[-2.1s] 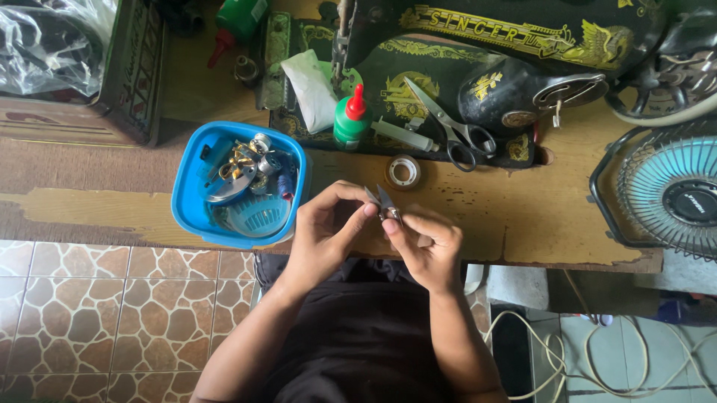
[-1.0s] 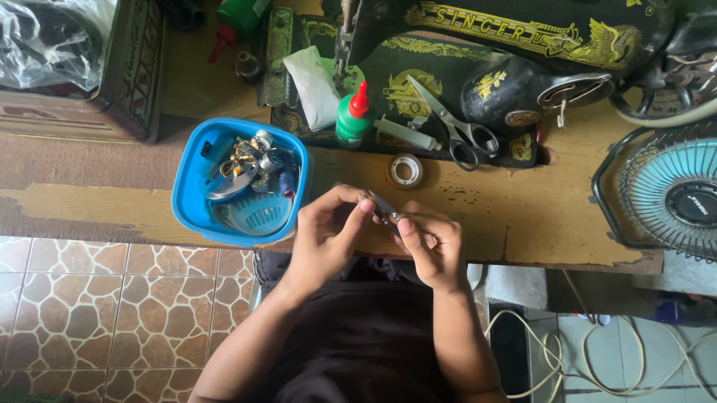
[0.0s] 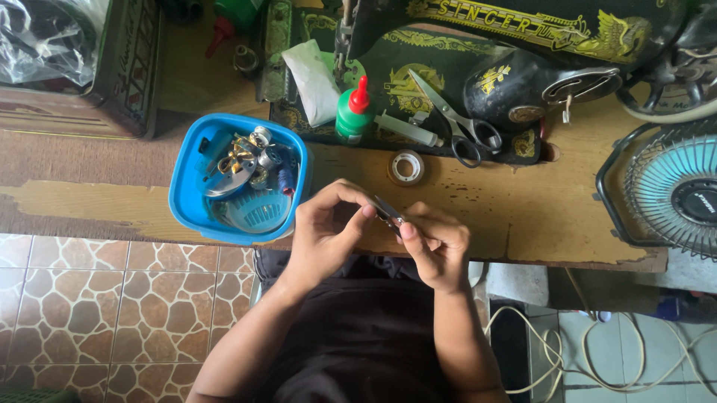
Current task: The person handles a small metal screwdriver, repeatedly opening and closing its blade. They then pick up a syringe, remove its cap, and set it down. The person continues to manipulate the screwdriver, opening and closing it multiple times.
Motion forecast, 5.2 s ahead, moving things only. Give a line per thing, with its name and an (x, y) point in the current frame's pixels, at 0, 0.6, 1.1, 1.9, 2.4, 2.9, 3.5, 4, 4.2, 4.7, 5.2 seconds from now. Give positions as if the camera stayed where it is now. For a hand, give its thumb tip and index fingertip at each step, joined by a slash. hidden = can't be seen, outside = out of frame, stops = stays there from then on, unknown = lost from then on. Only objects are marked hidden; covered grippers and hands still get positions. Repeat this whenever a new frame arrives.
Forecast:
small metal thread snips: (395, 219) (393, 220) (393, 218) (391, 223) (412, 210) (398, 220) (397, 217) (395, 214) (392, 213) (384, 217) (390, 208)
left hand: (372, 211)/(370, 209) (372, 211)/(368, 211) (373, 212)/(370, 211) (370, 214)/(369, 213) (370, 211)/(377, 212) (382, 233)/(385, 191) (379, 222)/(381, 196) (373, 211)/(376, 200) (371, 208)/(376, 196) (372, 208)/(380, 188) (377, 210)/(385, 184)
right hand: (404, 223)/(395, 228) (398, 227)/(391, 221) (400, 225)/(391, 228) (399, 227)/(394, 222) (424, 215)/(408, 211) (391, 228)/(400, 198) (390, 223)/(398, 200) (395, 228)/(396, 207) (401, 229)/(391, 211) (391, 234)/(381, 223) (385, 222)/(392, 195)

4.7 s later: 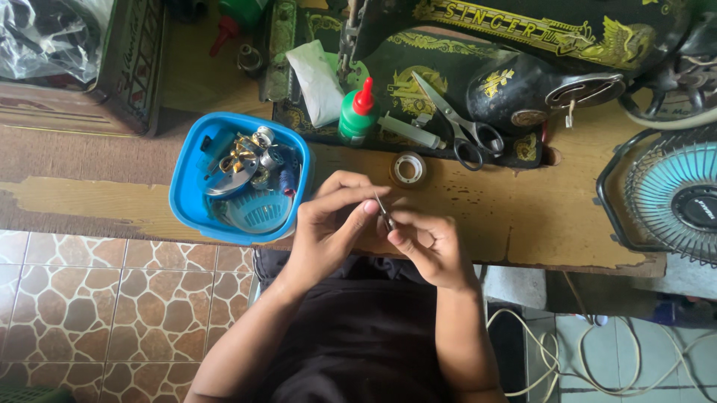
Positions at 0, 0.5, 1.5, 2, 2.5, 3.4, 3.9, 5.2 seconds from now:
small metal thread snips: (388, 218) (394, 209) (408, 204) (483, 188) (491, 193) (453, 206) (433, 228) (429, 239)
clear plastic syringe: (411, 132) (411, 132) (411, 132) (411, 132) (430, 145) (396, 180) (387, 179) (376, 185)
left hand: (375, 209)/(384, 189) (381, 211)/(389, 185) (379, 216)/(384, 185) (414, 184)/(426, 155) (397, 166)/(411, 127) (397, 195)/(406, 167) (387, 194)/(397, 157) (378, 191)/(350, 141)
right hand: (395, 235)/(384, 224) (389, 222)/(396, 197) (402, 218)/(400, 196) (475, 200)/(470, 175) (482, 203)/(475, 180) (421, 220)/(423, 202) (401, 214)/(403, 209) (403, 220)/(403, 222)

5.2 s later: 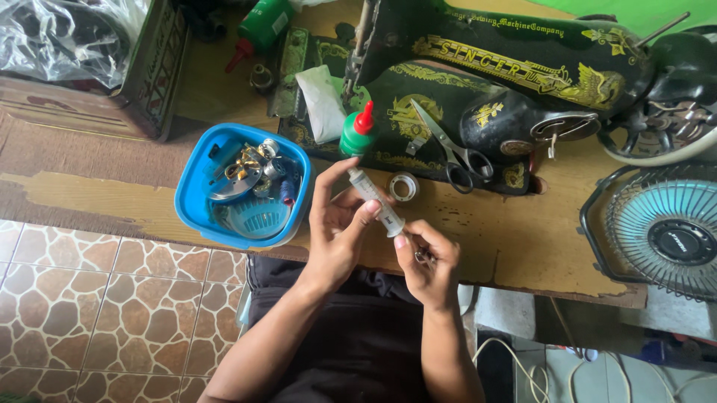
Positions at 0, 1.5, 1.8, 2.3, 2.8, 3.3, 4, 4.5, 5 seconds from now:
small metal thread snips: (423, 255) (434, 253) (443, 257) (442, 258) (435, 247) (435, 248) (446, 230) (434, 247) (434, 255)
clear plastic syringe: (375, 200) (373, 187) (364, 181) (363, 174) (378, 181) (382, 183) (379, 190) (386, 190) (394, 188)
left hand: (377, 206)/(354, 159) (389, 208)/(340, 143) (378, 200)/(328, 142) (378, 192)/(331, 134) (394, 207)/(351, 140) (396, 210)/(356, 139) (394, 209)/(358, 141) (400, 208)/(376, 154) (404, 215)/(393, 156)
right hand: (399, 236)/(399, 238) (410, 231)/(406, 237) (417, 239)/(413, 249) (410, 243)/(406, 249) (401, 235)/(400, 230) (401, 232)/(401, 224) (409, 228)/(413, 218) (392, 251)/(404, 208) (396, 242)/(405, 212)

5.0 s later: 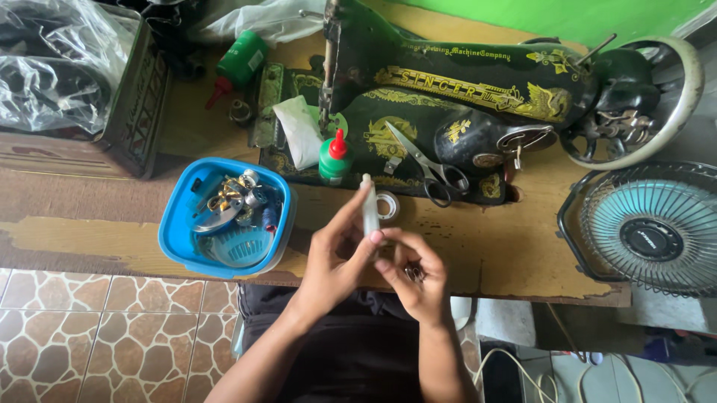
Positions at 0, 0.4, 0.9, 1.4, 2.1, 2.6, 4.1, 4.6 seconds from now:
small metal thread snips: (414, 272) (429, 263) (444, 260) (448, 258) (444, 258) (440, 260) (456, 254) (459, 255)
clear plastic syringe: (371, 210) (381, 203) (384, 207) (382, 199) (400, 197) (398, 199) (423, 232) (425, 231)
left hand: (381, 236)/(366, 180) (394, 260)/(395, 216) (394, 257)/(396, 221) (383, 242)/(375, 212) (383, 246)/(381, 226) stops
right hand: (377, 262)/(385, 232) (396, 249)/(403, 233) (405, 249)/(411, 243) (406, 248)/(405, 224) (398, 249)/(408, 240) (398, 245)/(409, 236) (415, 246)/(416, 226) (420, 242)/(424, 223)

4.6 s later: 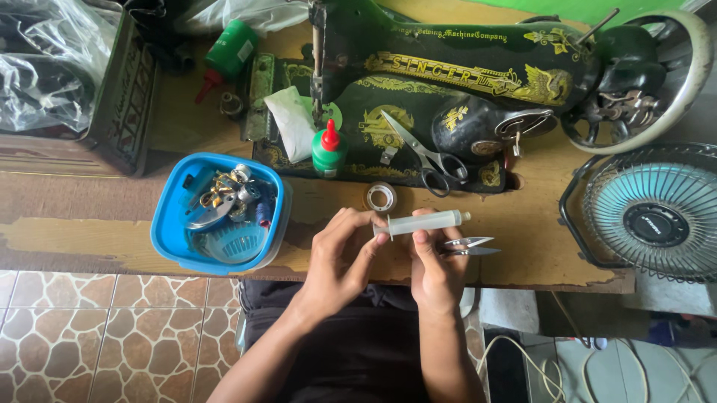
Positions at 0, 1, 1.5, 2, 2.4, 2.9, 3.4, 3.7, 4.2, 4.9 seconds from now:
small metal thread snips: (459, 246) (456, 250) (463, 244) (478, 241) (479, 239) (483, 238) (462, 246) (456, 250) (460, 244) (456, 242)
clear plastic syringe: (423, 223) (423, 224) (425, 222) (436, 214) (438, 212) (446, 208) (413, 213) (405, 223) (395, 218) (391, 218)
left hand: (382, 238)/(380, 224) (385, 239)/(384, 221) (375, 242)/(373, 216) (355, 228)/(344, 213) (353, 221)/(342, 216) (355, 218)/(349, 208) (386, 234)/(322, 172) (391, 238)/(308, 169) (373, 221)/(301, 174) (365, 220)/(299, 174)
right hand: (419, 234)/(423, 215) (425, 233)/(422, 216) (435, 230)/(434, 213) (448, 221)/(441, 226) (455, 217)/(440, 201) (463, 216)/(449, 203) (423, 228)/(425, 212) (414, 239)/(414, 219) (419, 235)/(418, 216) (423, 228)/(418, 224)

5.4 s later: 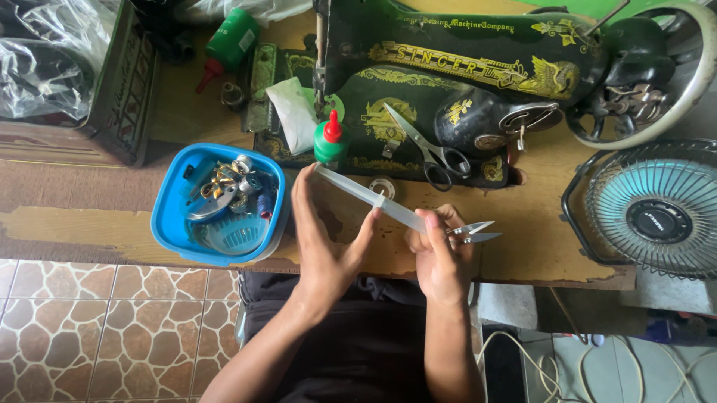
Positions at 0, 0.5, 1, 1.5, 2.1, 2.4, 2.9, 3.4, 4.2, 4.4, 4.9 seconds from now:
small metal thread snips: (463, 235) (454, 239) (446, 237) (458, 227) (450, 230) (450, 233) (450, 231) (446, 234) (441, 239) (443, 237) (451, 237)
clear plastic syringe: (398, 212) (390, 209) (383, 209) (372, 203) (403, 197) (421, 211) (421, 209) (406, 200) (384, 197) (424, 213) (435, 220)
left hand: (374, 214)/(310, 165) (369, 211)/(336, 175) (358, 210)/(348, 184) (356, 211)/(345, 187) (384, 226)/(358, 211) (397, 243)/(375, 224) (402, 255)/(389, 204) (399, 251)/(371, 230) (398, 251)/(358, 241) (398, 252)/(382, 228) (389, 237)/(387, 219)
right hand: (433, 219)/(423, 220) (422, 223)/(414, 220) (413, 223)/(408, 215) (421, 223)/(424, 201) (414, 222)/(422, 190) (420, 221)/(419, 202) (423, 221)/(417, 204) (410, 225)/(406, 203) (407, 227)/(398, 216) (416, 228)/(402, 211) (428, 220)/(414, 214)

